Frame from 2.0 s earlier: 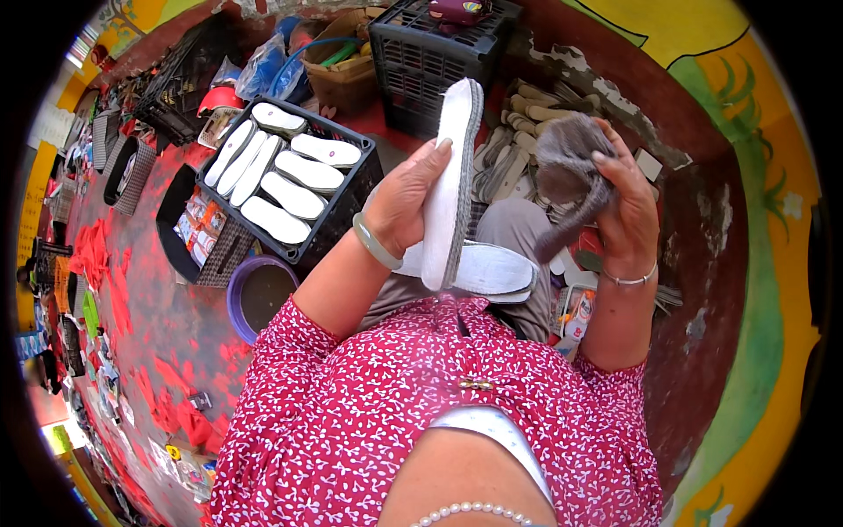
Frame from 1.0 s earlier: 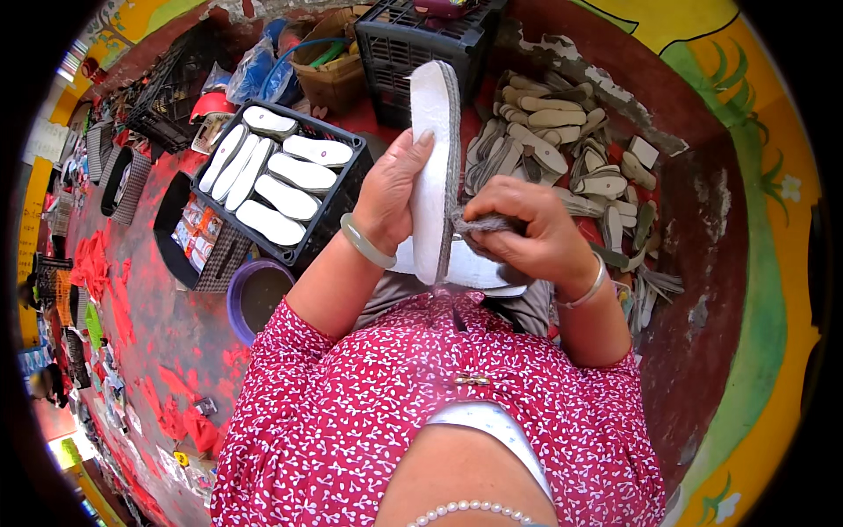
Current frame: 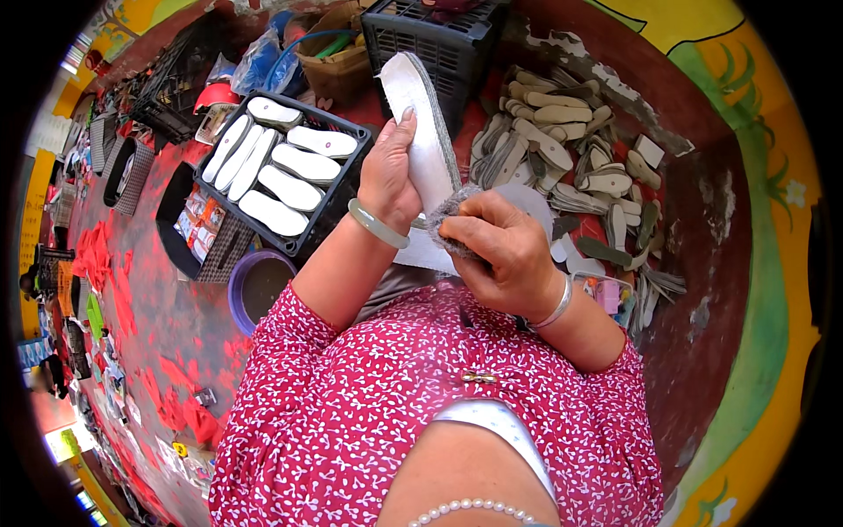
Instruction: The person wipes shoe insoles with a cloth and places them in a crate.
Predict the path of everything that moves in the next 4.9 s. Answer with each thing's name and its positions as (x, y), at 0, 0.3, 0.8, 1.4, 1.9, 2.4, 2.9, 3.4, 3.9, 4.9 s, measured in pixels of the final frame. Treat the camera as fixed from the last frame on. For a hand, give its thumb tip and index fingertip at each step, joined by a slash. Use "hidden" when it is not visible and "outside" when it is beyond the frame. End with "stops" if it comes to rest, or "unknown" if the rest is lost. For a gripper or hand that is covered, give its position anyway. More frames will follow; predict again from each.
gray-brown cloth: (454, 217) (448, 227) (532, 204) (555, 133) (492, 175) (464, 208) (512, 221) (569, 192) (558, 168) (535, 125)
white insole stack with red logo: (424, 138) (419, 142) (420, 146) (481, 194) (464, 174) (425, 129) (414, 117) (428, 117) (425, 158) (442, 182)
left hand: (410, 112)/(425, 106) (405, 109)/(423, 107) (404, 99)/(423, 105) (490, 165)/(511, 152) (460, 130)/(480, 125) (404, 88)/(424, 86) (380, 81)/(392, 77) (384, 72)/(405, 70) (421, 121)/(432, 97) (452, 130)/(474, 122)
right hand: (460, 250)/(449, 232) (452, 262)/(439, 248) (528, 213)/(537, 184) (557, 104)/(568, 88) (492, 156)/(495, 138) (473, 209)/(469, 187) (516, 183)/(508, 168) (489, 199)/(493, 170) (586, 136)/(569, 94) (548, 78)/(553, 57)

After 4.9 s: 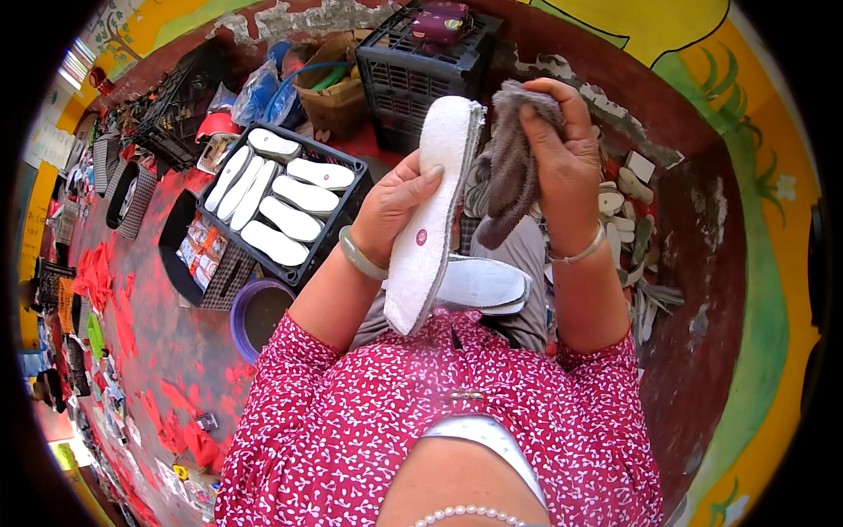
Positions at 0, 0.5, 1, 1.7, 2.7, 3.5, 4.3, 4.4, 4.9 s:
gray-brown cloth: (514, 155) (473, 180) (464, 217) (476, 214) (532, 189) (502, 172) (531, 197) (527, 197) (500, 273)
white insole stack with red logo: (431, 215) (430, 204) (416, 170) (392, 150) (388, 154) (461, 221) (467, 166) (434, 176) (419, 183)
left hand: (437, 165)/(458, 156) (427, 152)/(449, 134) (399, 122)/(411, 116) (358, 129)/(375, 118) (350, 122)/(349, 108) (470, 172)/(485, 155) (455, 187)/(466, 150) (432, 168)/(434, 133) (400, 139)/(401, 129)
right hand: (524, 109)/(528, 88) (460, 166)/(461, 146) (457, 202)/(454, 183) (481, 206)/(479, 179) (568, 168)/(561, 136) (504, 149)/(512, 127) (516, 148)/(511, 138) (522, 152)/(511, 148) (462, 227)/(450, 226)

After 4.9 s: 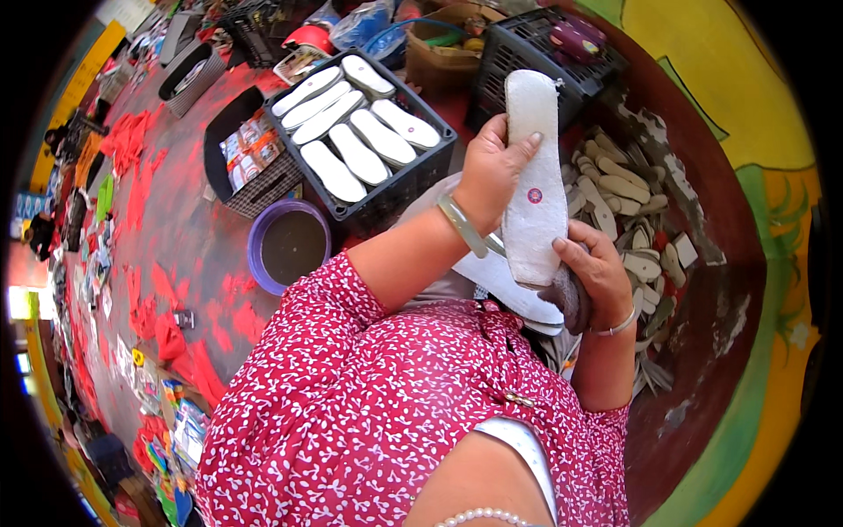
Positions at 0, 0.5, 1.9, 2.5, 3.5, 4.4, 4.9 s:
gray-brown cloth: (570, 296) (555, 286) (603, 322) (598, 322) (607, 323) (617, 367) (606, 355)
white insole stack with red logo: (535, 180) (513, 163) (409, 134) (413, 139) (412, 138) (403, 128) (403, 128)
plain white insole stack: (507, 283) (507, 283) (507, 283) (507, 283) (507, 283) (521, 302) (516, 290)
left hand: (537, 133)/(537, 123) (502, 143)/(514, 132) (395, 130)/(394, 129) (402, 152)/(386, 147) (443, 153)/(402, 133) (499, 314)/(552, 278) (497, 299)/(532, 262)
right hand: (557, 240)/(541, 234) (547, 225)/(529, 221) (623, 263)/(609, 262) (614, 263)/(598, 263) (625, 264)/(610, 263) (650, 320)/(641, 308) (638, 308)/(628, 299)

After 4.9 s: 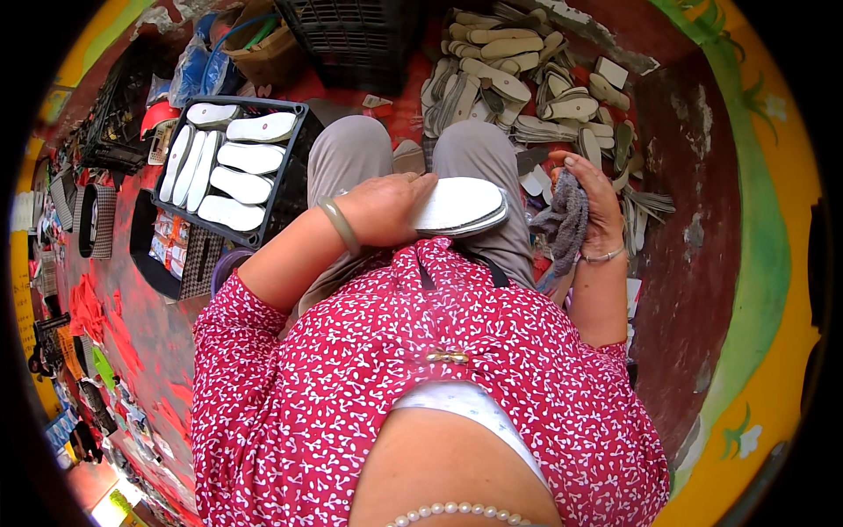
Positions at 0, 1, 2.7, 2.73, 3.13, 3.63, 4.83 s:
gray-brown cloth: (564, 224) (535, 190) (445, 147) (448, 150) (438, 178) (425, 193) (437, 191)
plain white insole stack: (441, 206) (345, 120) (358, 182) (359, 186) (357, 193) (358, 208) (358, 199)
left hand: (416, 233)/(431, 175) (321, 151)/(367, 121) (355, 146)/(350, 104) (355, 149)/(351, 104) (363, 157)/(355, 99) (356, 163)/(354, 115) (360, 201)/(370, 135)
right hand: (571, 160)/(556, 155) (527, 136)/(505, 117) (406, 96)/(400, 74) (402, 96)/(394, 78) (403, 110)/(376, 102) (389, 138)/(367, 108) (421, 104)/(404, 113)

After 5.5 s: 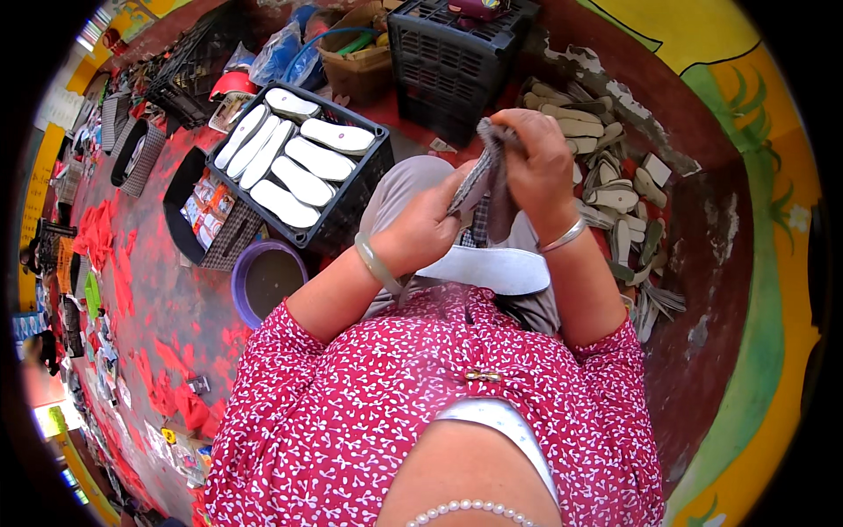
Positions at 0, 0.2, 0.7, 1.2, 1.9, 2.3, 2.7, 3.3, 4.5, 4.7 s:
gray-brown cloth: (497, 178) (537, 158) (507, 149) (492, 128) (471, 207) (474, 262) (504, 228) (500, 232) (493, 236) (482, 248)
plain white insole stack: (472, 187) (453, 201) (441, 208) (440, 188) (416, 138) (387, 114) (420, 130) (454, 167) (430, 122) (415, 118)
left hand: (458, 210)/(482, 164) (464, 199)/(475, 154) (441, 162)/(458, 145) (439, 140)/(456, 126) (394, 94)/(418, 87) (351, 85)/(372, 78) (394, 88)/(399, 78) (459, 129)/(455, 110) (385, 99)/(402, 85) (386, 92)/(400, 81)
right hand: (508, 138)/(498, 124) (552, 124)/(547, 108) (505, 131)/(497, 112) (484, 104)/(482, 84) (467, 206)/(459, 176) (471, 248)/(456, 230) (486, 165)/(469, 165) (479, 187)/(473, 189) (510, 165)/(505, 176) (494, 174)/(478, 188)

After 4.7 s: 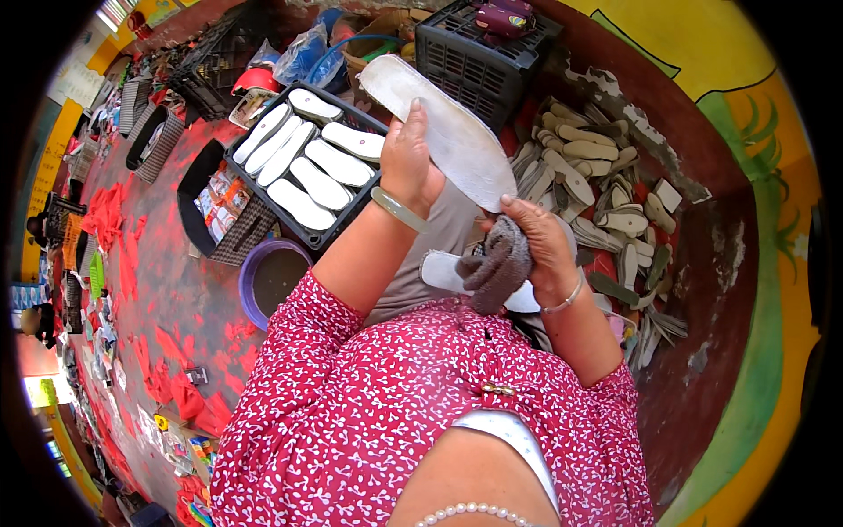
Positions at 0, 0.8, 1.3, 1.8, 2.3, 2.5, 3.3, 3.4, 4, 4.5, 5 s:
gray-brown cloth: (497, 263) (523, 206) (547, 171) (512, 212) (578, 220) (594, 202) (603, 166) (594, 168) (588, 155) (524, 217) (507, 179)
plain white insole stack: (441, 132) (489, 207) (493, 214) (479, 174) (443, 149) (462, 170) (500, 172) (506, 173) (469, 204) (447, 171) (458, 162)
left hand: (414, 103)/(427, 94) (494, 167)/(515, 166) (509, 184)/(525, 178) (482, 138)/(496, 134) (433, 105)/(451, 109) (465, 140)/(478, 136) (467, 190)/(490, 161) (471, 191)/(492, 163) (471, 192)/(489, 167) (445, 136)/(461, 124) (450, 123)/(463, 110)
right hand: (513, 192)/(496, 205) (529, 184)/(538, 164) (552, 144)/(560, 128) (514, 210)/(517, 183) (584, 196)/(578, 171) (610, 175)/(611, 147) (608, 177)/(606, 151) (594, 182)/(594, 151) (588, 149)/(592, 117) (523, 202)/(516, 176) (506, 181)/(498, 148)

